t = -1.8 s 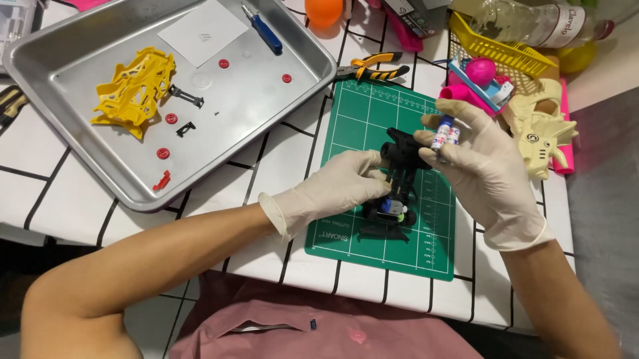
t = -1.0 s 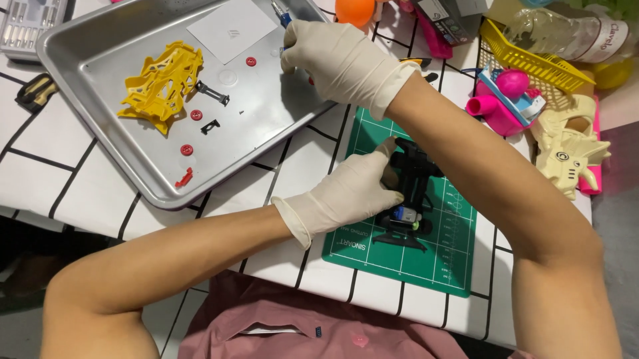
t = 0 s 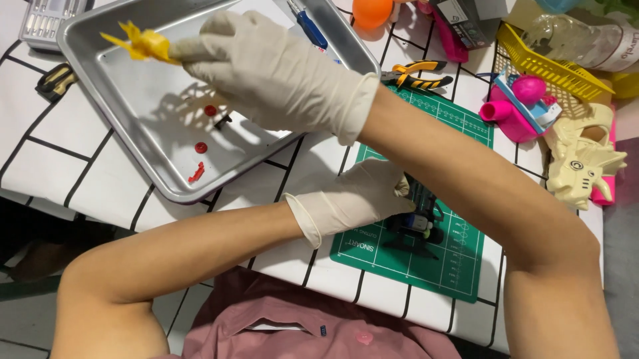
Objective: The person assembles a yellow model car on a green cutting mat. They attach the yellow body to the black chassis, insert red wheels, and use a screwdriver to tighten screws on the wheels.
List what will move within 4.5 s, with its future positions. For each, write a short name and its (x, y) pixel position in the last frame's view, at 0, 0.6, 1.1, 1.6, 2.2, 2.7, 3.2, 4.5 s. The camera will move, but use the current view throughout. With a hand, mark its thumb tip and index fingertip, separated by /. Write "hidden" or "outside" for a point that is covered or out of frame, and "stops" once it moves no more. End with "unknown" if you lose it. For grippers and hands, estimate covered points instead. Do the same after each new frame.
yellow model car body shell: (148, 45) (485, 134) (485, 162) (481, 186) (470, 190) (457, 192) (454, 204) (451, 216)
black model car chassis: (418, 207) (437, 209) (491, 224) (491, 224) (491, 224) (491, 224) (491, 224) (469, 214)
left hand: (411, 203)/(395, 195) (424, 206)/(431, 170) (465, 191)/(462, 160) (438, 190)/(463, 165) (446, 151)/(455, 138) (433, 136)/(444, 154) (448, 148)/(456, 147) (449, 197)/(440, 169)
right hand: (197, 83)/(194, 76) (533, 140)/(529, 121) (524, 194)/(515, 159) (567, 202)/(571, 169) (539, 216)/(518, 186) (520, 223)/(505, 197) (492, 248)/(485, 225) (461, 275)/(461, 207)

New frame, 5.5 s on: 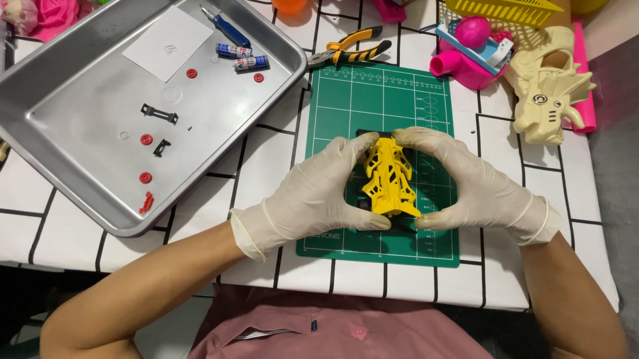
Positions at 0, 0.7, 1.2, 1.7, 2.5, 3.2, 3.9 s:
yellow model car body shell: (389, 178) (386, 170) (383, 171) (385, 173) (383, 176) (370, 160) (367, 159)
black model car chassis: (385, 179) (384, 172) (382, 173) (381, 174) (372, 176) (370, 161) (366, 160)
left hand: (388, 230)/(379, 137) (382, 223)/(380, 138) (373, 214)/(376, 143) (374, 217)/(377, 143) (380, 167)/(350, 119) (375, 157)/(373, 145) (373, 151)/(375, 141)
right hand: (413, 223)/(400, 139) (407, 221)/(399, 130) (402, 223)/(394, 136) (408, 222)/(391, 148) (402, 229)/(385, 154) (395, 210)/(387, 161) (379, 196)/(388, 173)

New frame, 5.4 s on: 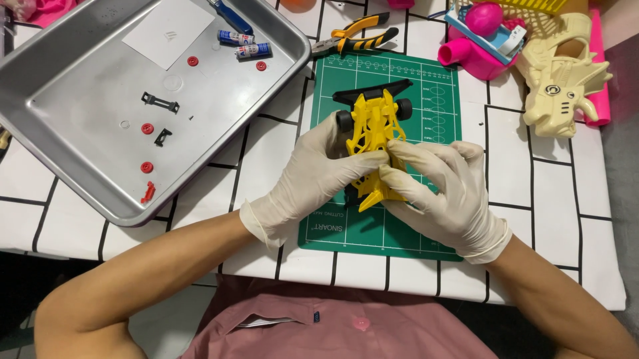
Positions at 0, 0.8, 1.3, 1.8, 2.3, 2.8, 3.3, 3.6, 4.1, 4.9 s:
yellow model car body shell: (377, 147) (370, 145) (369, 145) (370, 145) (371, 145) (368, 146) stops
black model car chassis: (374, 148) (366, 148) stops
left hand: (384, 155)/(372, 133) (380, 146)/(375, 135) (379, 147)/(376, 134) (380, 148)/(378, 133) (378, 142)/(379, 132) (373, 141)/(379, 131) stops
right hand: (377, 179)/(385, 170) (372, 186)/(383, 164) (371, 186)/(382, 165) (372, 189)/(381, 166) (373, 186)/(382, 165) (371, 186)/(378, 168) (368, 190)/(377, 164) (370, 182)/(377, 164) (368, 178)/(374, 166) (366, 185)/(373, 169)

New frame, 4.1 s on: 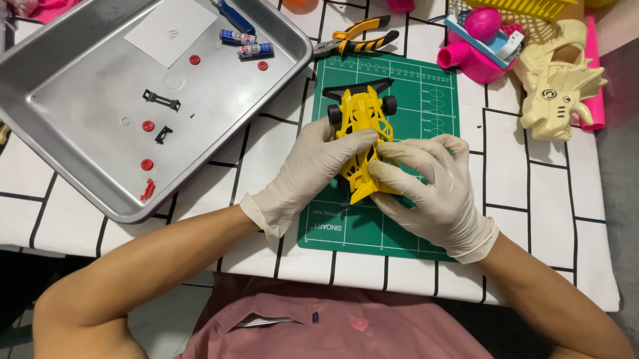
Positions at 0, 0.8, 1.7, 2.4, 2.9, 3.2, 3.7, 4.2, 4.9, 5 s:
left hand: (371, 132)/(374, 127) (374, 136)/(378, 128) (377, 140)/(378, 128) (377, 140)/(379, 131) (375, 137)/(377, 128) (377, 138)/(380, 131) (375, 137)/(378, 130) (377, 138)/(378, 129) (378, 140)/(382, 129) (380, 144)/(377, 127)

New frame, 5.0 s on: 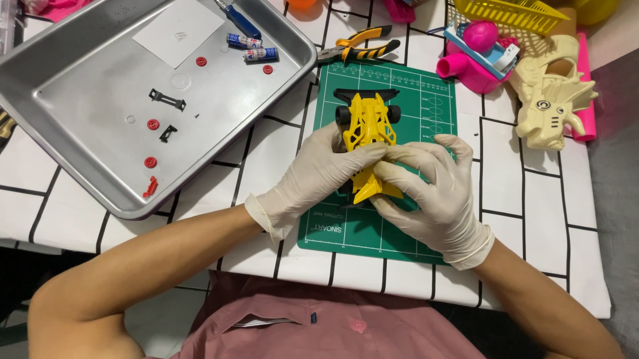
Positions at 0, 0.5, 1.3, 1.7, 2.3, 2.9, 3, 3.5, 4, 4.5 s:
yellow model car body shell: (370, 147) (368, 144) (349, 121) (347, 88) (341, 87) (365, 116) (366, 118) (372, 121) stops
black model car chassis: (367, 149) (365, 146) (345, 126) (341, 86) (335, 86) (360, 123) (363, 124) (367, 126) stops
small black plastic clip: (168, 133) (168, 133) (168, 133) (168, 133) (275, 143) (429, 157) (423, 160) (402, 160) hidden hidden
left hand: (381, 147)/(378, 131) (380, 146)/(372, 135) (352, 119)/(357, 106) (326, 102)/(334, 103) (333, 107)/(345, 99) (365, 111)/(372, 101) (370, 112)/(377, 107) (372, 116)/(380, 115) (375, 117)/(380, 120) (373, 118)/(378, 120)
right hand: (372, 182)/(381, 166) (368, 181)/(377, 161) (400, 144)/(386, 151) (198, 153)/(208, 143) (187, 130)/(184, 130) (425, 169)/(454, 149) (422, 169)/(431, 149) (410, 166)/(410, 157) (400, 160)/(398, 153) (396, 154)/(403, 155)

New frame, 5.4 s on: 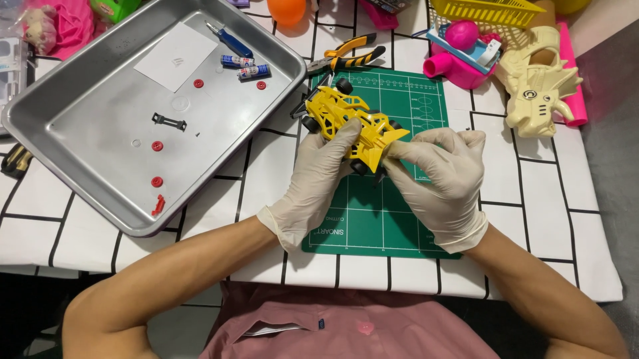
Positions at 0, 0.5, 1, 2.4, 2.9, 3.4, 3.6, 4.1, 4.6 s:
left hand: (354, 123)/(363, 122) (348, 122)/(354, 114) (348, 121)/(348, 109) (349, 117)/(346, 104) (358, 123)/(349, 105) (359, 123)/(350, 106) (349, 115)/(354, 121) (355, 122)/(347, 108) (359, 124)/(347, 102)
right hand: (384, 146)/(391, 148) (385, 143)/(393, 143) (386, 141)/(397, 129) (395, 143)/(400, 120) (387, 149)/(399, 125) (385, 152)/(395, 126) (398, 149)/(395, 128) (390, 155)/(395, 123) (381, 154)/(393, 124)

